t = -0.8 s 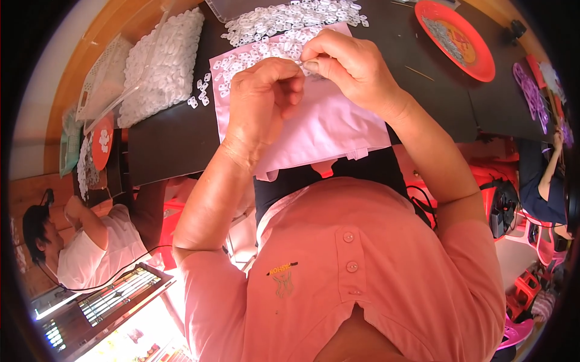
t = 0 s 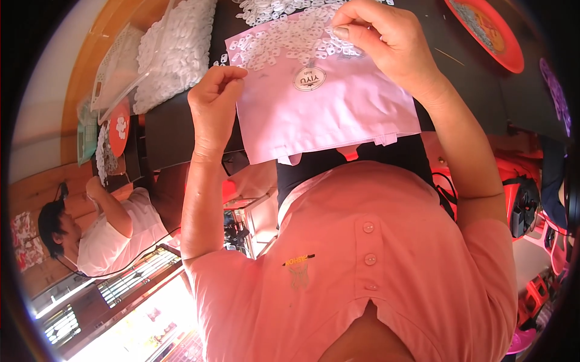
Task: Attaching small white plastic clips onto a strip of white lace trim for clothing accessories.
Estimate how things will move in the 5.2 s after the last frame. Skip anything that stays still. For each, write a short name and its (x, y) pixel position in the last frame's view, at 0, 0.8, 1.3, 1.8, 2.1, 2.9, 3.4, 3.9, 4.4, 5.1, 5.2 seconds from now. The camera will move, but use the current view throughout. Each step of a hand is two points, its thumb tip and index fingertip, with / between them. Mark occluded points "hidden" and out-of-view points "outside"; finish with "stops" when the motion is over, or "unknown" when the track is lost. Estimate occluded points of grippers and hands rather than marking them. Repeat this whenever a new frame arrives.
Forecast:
small white plastic clip: hidden hidden hidden hidden hidden hidden (302, 8) (299, 12) (298, 16) (295, 24) (295, 24)
left hand: (241, 82)/(244, 73) (329, 62)/(332, 58) (330, 59)/(328, 53) (323, 27)/(329, 36) (254, 56)/(257, 56) (271, 54)/(269, 53) (287, 7)/(296, 10) (288, 17)/(296, 19) (291, 20)/(296, 22) (293, 28)/(296, 29) (292, 28)/(296, 30)
right hand: (344, 27)/(349, 23) (355, 13)/(360, 13) (353, 13)/(358, 12) (346, 27)/(342, 24) (350, 25)/(345, 19) (344, 37)/(339, 33) (309, 4)/(308, 5) (318, 11)/(312, 8) (318, 15)/(309, 11) (308, 25)/(303, 24) (307, 25)/(302, 24)

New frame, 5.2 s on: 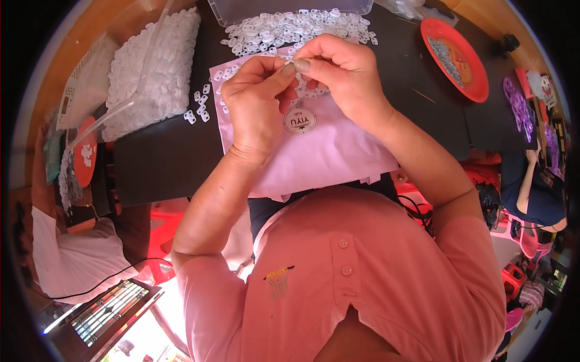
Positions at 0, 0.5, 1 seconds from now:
right hand: (304, 64)/(299, 63) (316, 63)/(309, 58) (307, 70)/(304, 69)

